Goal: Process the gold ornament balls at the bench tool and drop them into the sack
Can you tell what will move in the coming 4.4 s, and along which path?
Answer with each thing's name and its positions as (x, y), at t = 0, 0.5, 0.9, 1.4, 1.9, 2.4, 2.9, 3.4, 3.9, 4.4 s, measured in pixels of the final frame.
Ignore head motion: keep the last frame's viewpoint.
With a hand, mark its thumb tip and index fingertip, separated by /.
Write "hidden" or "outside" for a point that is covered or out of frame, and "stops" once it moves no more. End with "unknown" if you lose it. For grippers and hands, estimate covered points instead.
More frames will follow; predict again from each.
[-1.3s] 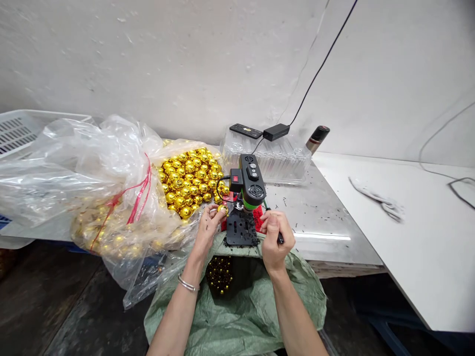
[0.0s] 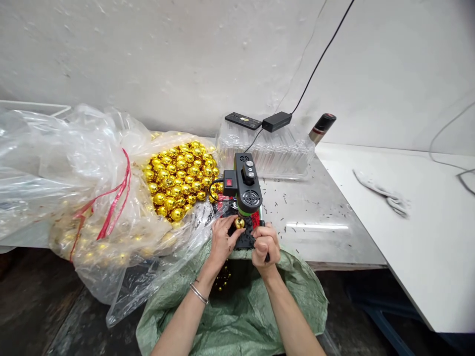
black drill press lever: (266, 254) (275, 253) (278, 248) (278, 250) (278, 248) (276, 252) (266, 253) (277, 250) stops
gold ornament ball: (240, 223) (239, 223) (234, 280) hidden hidden hidden hidden hidden hidden hidden
gold ornament ball: hidden hidden hidden hidden (232, 221) (239, 222) (239, 223) (240, 222) (239, 298) hidden
left hand: (241, 227)/(239, 217) (241, 227)/(238, 218) (227, 230)/(226, 216) (217, 202)/(215, 195) (234, 223)/(231, 215) (241, 226)/(239, 216) (241, 227)/(238, 217) (241, 225)/(239, 216) (205, 226)/(205, 213) (188, 215)/(191, 206)
right hand: (261, 243)/(253, 247) (268, 234)/(258, 243) (270, 227)/(260, 240) (269, 229)/(259, 242) (269, 228)/(258, 241) (268, 232)/(258, 243) (261, 243)/(253, 247) (270, 229)/(260, 240) stops

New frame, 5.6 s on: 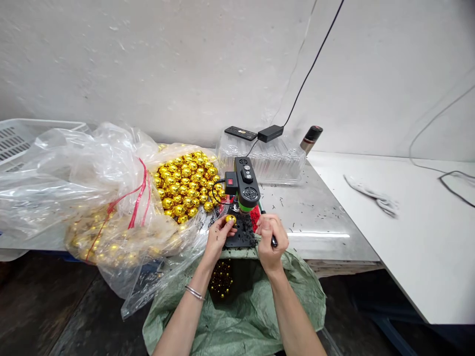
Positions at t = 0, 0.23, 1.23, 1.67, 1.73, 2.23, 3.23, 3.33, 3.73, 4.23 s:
black drill press lever: (273, 239) (273, 240) (261, 246) (277, 232) (276, 235) (274, 239) (268, 246) (265, 247) (261, 246) (275, 237)
gold ornament ball: (230, 220) (237, 222) (240, 224) (240, 241) (242, 245) hidden hidden hidden hidden hidden
gold ornament ball: (209, 207) (209, 207) (209, 207) (209, 207) (209, 207) (214, 208) (240, 223) (240, 223) (241, 223) (237, 241)
left hand: (236, 218)/(232, 216) (242, 224)/(236, 217) (241, 227)/(239, 219) (238, 238)/(232, 224) (227, 228)/(226, 216) (220, 213)/(218, 204) (243, 228)/(240, 218) (242, 228)/(239, 219) (242, 228)/(240, 219) (238, 239)/(232, 224)
right hand: (265, 222)/(258, 235) (265, 223)/(258, 235) (259, 238)/(251, 244) (269, 213)/(261, 227) (268, 216)/(260, 230) (266, 221)/(258, 233) (262, 232)/(255, 241) (261, 236)/(253, 243) (258, 237)/(252, 244) (266, 218)/(260, 232)

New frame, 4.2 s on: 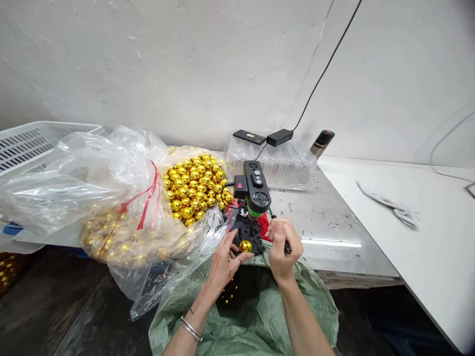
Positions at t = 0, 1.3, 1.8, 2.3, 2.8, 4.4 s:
black drill press lever: (286, 245) (284, 249) (274, 255) (269, 255) (288, 241) (284, 247)
gold ornament ball: hidden (245, 229) (248, 229) (247, 229) (248, 250) hidden
left hand: (245, 245)/(239, 229) (247, 233)/(245, 223) (250, 233)/(247, 224) (250, 232)/(248, 224) (249, 255)/(248, 240) (243, 230)/(241, 222)
right hand: (277, 225)/(270, 239) (276, 230)/(268, 243) (270, 243)/(262, 250) (267, 245)/(259, 251) (280, 220)/(270, 235) (275, 229)/(267, 241)

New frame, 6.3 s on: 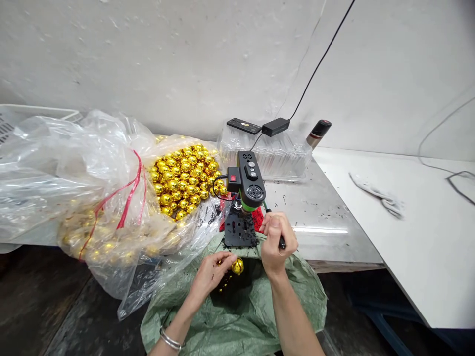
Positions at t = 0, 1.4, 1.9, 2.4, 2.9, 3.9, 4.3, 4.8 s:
black drill press lever: (281, 240) (284, 237) (278, 245) (267, 249) (285, 235) (277, 243) stops
gold ornament ball: hidden hidden hidden hidden hidden (198, 206) (222, 216) (237, 221)
left hand: (236, 254)/(233, 261) (240, 223)/(237, 214) (243, 227)/(240, 216) (242, 227)/(240, 217) (242, 229)/(239, 219) (205, 208)/(201, 202) (222, 215)/(222, 211) (241, 224)/(237, 215)
right hand: (273, 220)/(265, 236) (275, 217)/(266, 232) (270, 227)/(262, 240) (265, 240)/(255, 244) (274, 218)/(264, 232) (270, 224)/(260, 234) stops

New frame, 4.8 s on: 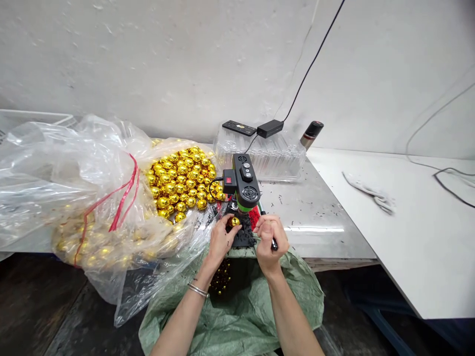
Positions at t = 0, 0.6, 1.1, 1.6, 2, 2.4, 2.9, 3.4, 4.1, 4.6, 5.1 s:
black drill press lever: (273, 242) (264, 247) (260, 247) (275, 239) (274, 240) (274, 240) (273, 242) (272, 244) (261, 248) (278, 237) (274, 243)
gold ornament ball: (235, 222) (238, 222) (238, 223) (235, 259) hidden hidden hidden hidden hidden hidden hidden
gold ornament ball: hidden hidden hidden hidden hidden (227, 219) (237, 222) (238, 222) (238, 222) (237, 239) (239, 226)
left hand: (239, 224)/(235, 216) (242, 226)/(238, 217) (242, 225)/(238, 216) (232, 233)/(227, 219) (211, 206)/(209, 199) (228, 217)/(227, 213) (237, 225)/(235, 215) (240, 226)/(238, 217) (240, 227)/(238, 217) (235, 242)/(236, 232) (222, 233)/(229, 227)
right hand: (265, 225)/(256, 236) (261, 236)/(253, 242) (258, 238)/(250, 243) (267, 219)/(258, 232) (266, 222)/(258, 236) (266, 223)/(258, 236) (265, 224)/(258, 237) (264, 228)/(256, 238) (257, 239)/(250, 243) (268, 218)/(261, 233) (265, 224)/(257, 237)

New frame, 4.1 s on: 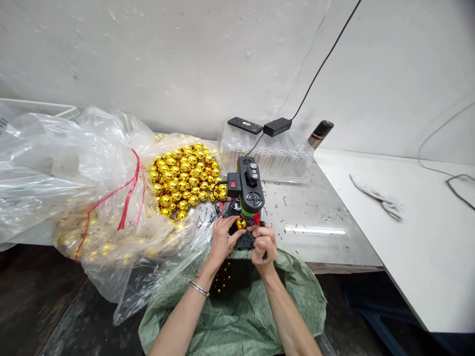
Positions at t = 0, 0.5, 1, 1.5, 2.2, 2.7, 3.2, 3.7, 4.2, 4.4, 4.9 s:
black drill press lever: (264, 252) (285, 244) (280, 250) (279, 249) (280, 249) (279, 248) (279, 249) (277, 250) (278, 251) stops
gold ornament ball: (241, 223) (240, 242) (243, 230) (240, 228) (238, 253) hidden hidden hidden hidden hidden hidden
gold ornament ball: hidden hidden hidden hidden hidden hidden hidden (215, 214) (236, 223) (236, 224) (240, 223)
left hand: (243, 228)/(241, 218) (237, 243)/(239, 234) (224, 233)/(231, 228) (248, 237)/(236, 220) (241, 254)/(238, 243) (220, 203)/(224, 195) (226, 203)/(229, 196) (214, 212)/(216, 204) (239, 223)/(238, 214) (239, 226)/(238, 217) (242, 227)/(240, 218)
right hand: (261, 243)/(253, 247) (274, 224)/(266, 238) (270, 229)/(262, 243) (272, 230)/(261, 241) (271, 229)/(261, 241) (272, 230)/(261, 241) (271, 230)/(260, 242) (270, 230)/(260, 242) (269, 232)/(259, 242) (268, 232)/(259, 243) (267, 237)/(258, 245)

